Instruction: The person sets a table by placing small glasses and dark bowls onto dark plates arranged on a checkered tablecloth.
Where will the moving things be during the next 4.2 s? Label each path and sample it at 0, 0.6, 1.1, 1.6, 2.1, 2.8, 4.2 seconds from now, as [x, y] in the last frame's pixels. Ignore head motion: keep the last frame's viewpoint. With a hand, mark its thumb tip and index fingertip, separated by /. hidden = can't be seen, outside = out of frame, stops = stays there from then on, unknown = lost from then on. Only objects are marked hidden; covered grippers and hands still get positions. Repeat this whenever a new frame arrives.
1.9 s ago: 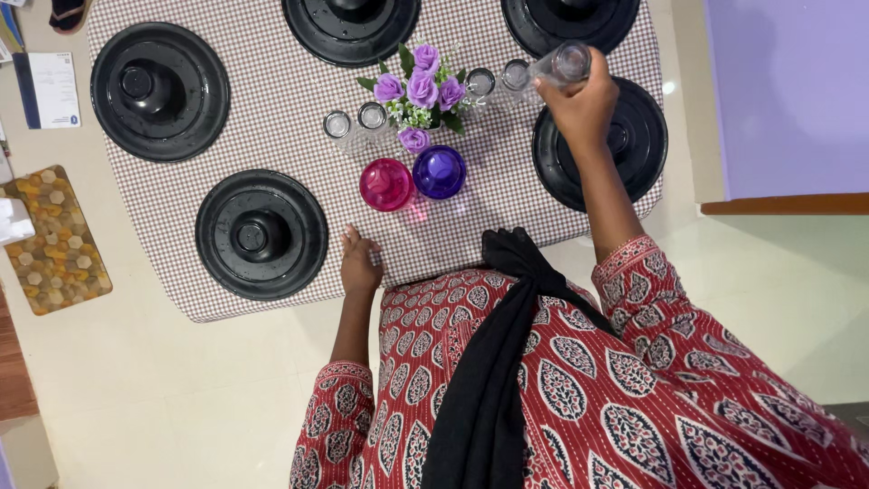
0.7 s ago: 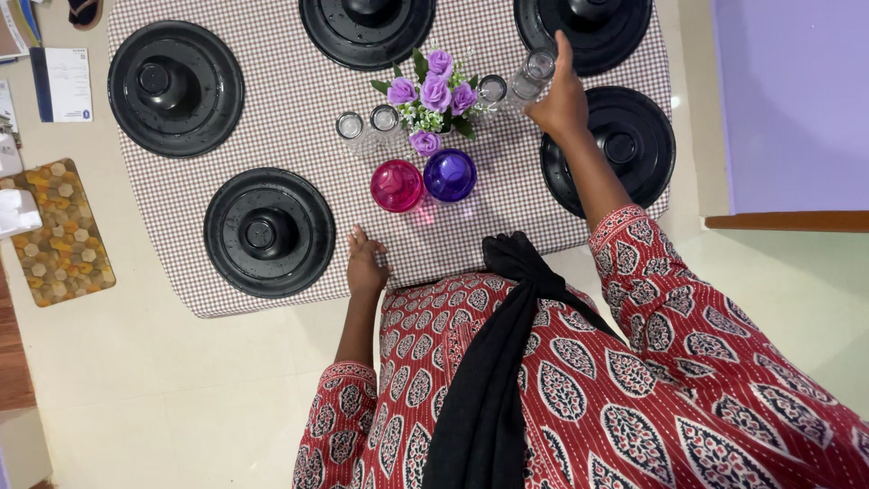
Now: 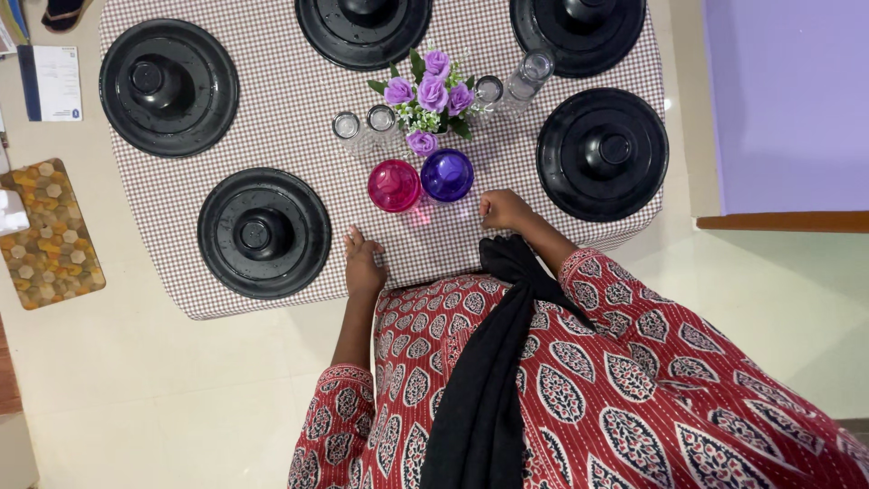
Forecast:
small clear glass: [532, 72] [527, 74] [531, 64] [539, 19] outside [408, 49] [423, 51]
left hand: [386, 265]/[378, 252] [379, 264]/[377, 252] [377, 260]/[376, 250] [375, 258]/[373, 249] stops
right hand: [483, 228]/[485, 217] [509, 108]/[545, 90] [506, 84]/[527, 60] [513, 29]/[544, 8] [412, 19]/outside [413, 66]/[403, 28] outside/[433, 9]

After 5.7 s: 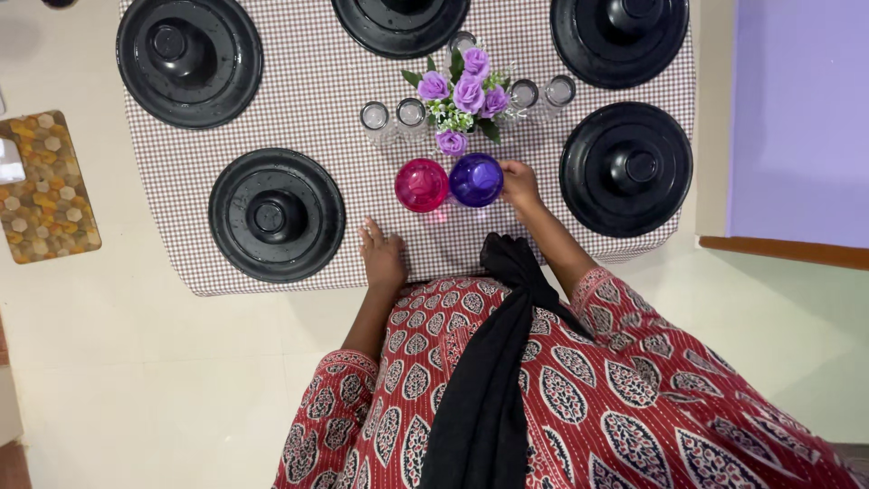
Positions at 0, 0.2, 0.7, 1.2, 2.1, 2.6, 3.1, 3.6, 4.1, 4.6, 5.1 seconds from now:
small clear glass: [376, 120] [376, 120] [376, 120] [376, 120] [374, 120] [373, 120] [357, 126] [367, 128] [370, 129] [368, 120] [368, 120]
left hand: [396, 253]/[399, 247] [397, 256]/[399, 249] [397, 258]/[399, 249] [397, 256]/[399, 248] [404, 139]/[388, 86] [385, 140]/[382, 110] [416, 139]/[396, 112] [377, 154]/[359, 110] [385, 150]/[363, 107] [384, 162]/[338, 108] [408, 267]/[389, 229]
right hand: [493, 167]/[490, 170] [478, 144]/[475, 142] [470, 138]/[470, 133] [468, 138]/[467, 134] [526, 224]/[525, 220] [568, 260]/[567, 256] [571, 263]/[571, 261] [577, 261]/[576, 261] [575, 255]/[572, 255] [514, 188]/[513, 180] [479, 149]/[471, 139]

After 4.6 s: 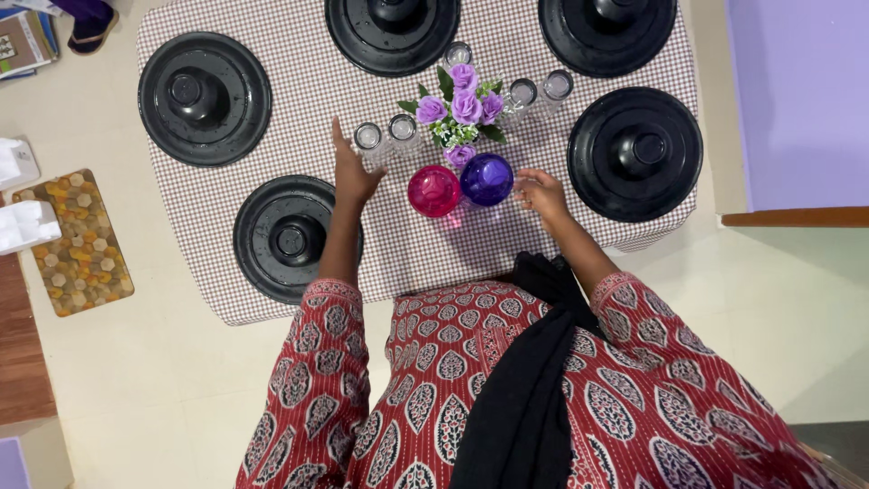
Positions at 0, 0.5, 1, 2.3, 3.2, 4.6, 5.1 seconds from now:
small clear glass: [458, 57] [458, 57] [458, 57] [449, 53] [440, 54] [443, 59] [439, 63]
left hand: [389, 171]/[340, 124] [423, 271]/[401, 236] [417, 271]/[398, 236] [384, 274]/[402, 241] [399, 275]/[405, 245] [420, 270]/[413, 221] [416, 268]/[410, 220]
right hand: [520, 183]/[518, 175] [482, 148]/[472, 140] [474, 24]/[481, 7] [436, 61]/[454, 37] [535, 67]/[538, 60] [435, 66]/[440, 53] [514, 68]/[514, 68]

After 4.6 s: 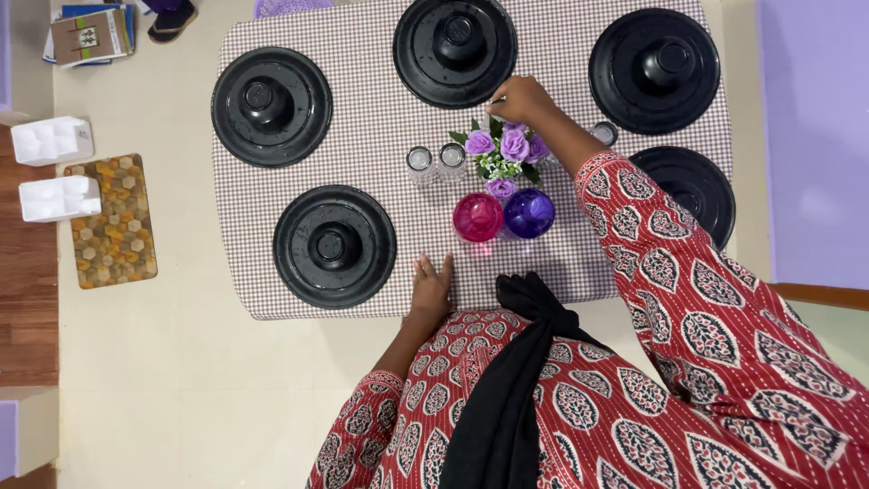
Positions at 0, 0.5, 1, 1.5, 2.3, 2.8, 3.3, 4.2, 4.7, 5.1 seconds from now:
left hand: [447, 300]/[447, 253] [444, 298]/[444, 251] [438, 293]/[444, 253] [437, 294]/[444, 256] [446, 303]/[447, 258] [474, 261]/[446, 216] [484, 244]/[461, 207] [452, 299]/[440, 252] [446, 295]/[445, 250] [444, 299]/[438, 251]
right hand: [490, 112]/[496, 100] [568, 125]/[568, 125] [545, 258]/[554, 289] [541, 290]/[559, 239] [541, 293]/[562, 241] [499, 251]/[528, 211] [501, 239]/[520, 212] [524, 268]/[549, 224] [524, 283]/[544, 233] [520, 282]/[541, 233]

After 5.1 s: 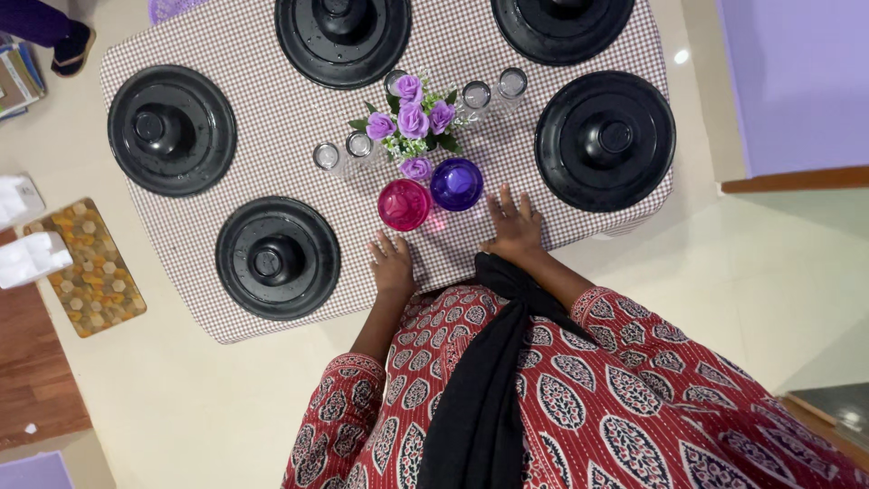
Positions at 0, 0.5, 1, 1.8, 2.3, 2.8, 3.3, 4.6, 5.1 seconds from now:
left hand: [413, 282]/[395, 237] [441, 266]/[393, 225] [443, 269]/[394, 222] [445, 268]/[394, 221] [445, 266]/[394, 220] [443, 263]/[392, 219] [441, 266]/[392, 226] [317, 283]/[241, 282] [321, 282]/[248, 283]
right hand: [482, 249]/[492, 195] [491, 236]/[487, 197] [497, 231]/[487, 198] [499, 236]/[486, 197] [511, 251]/[487, 203] [510, 245]/[485, 200] [506, 241]/[480, 198] [496, 243]/[494, 191] [494, 244]/[497, 191]

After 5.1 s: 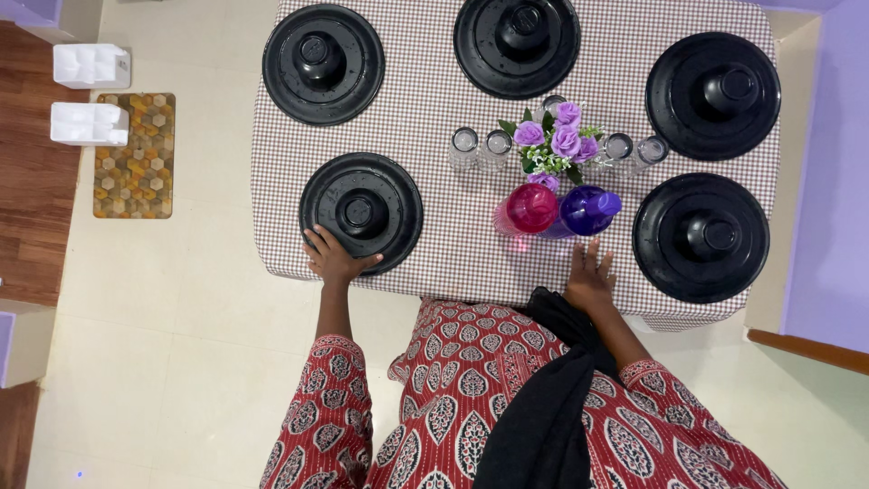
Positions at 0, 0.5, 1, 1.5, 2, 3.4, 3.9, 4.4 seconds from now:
left hand: [381, 256]/[315, 227] [378, 262]/[318, 229] [331, 241]/[300, 235] [340, 237]/[298, 227] [341, 239]/[306, 229] [352, 255]/[326, 246] [305, 213]/[291, 207] [311, 131]/[263, 128]
right hand: [557, 290]/[580, 243] [557, 293]/[582, 246] [561, 290]/[584, 243] [561, 292]/[585, 246] [565, 291]/[587, 245] [560, 289]/[585, 244] [551, 290]/[584, 239] [542, 300]/[587, 249]

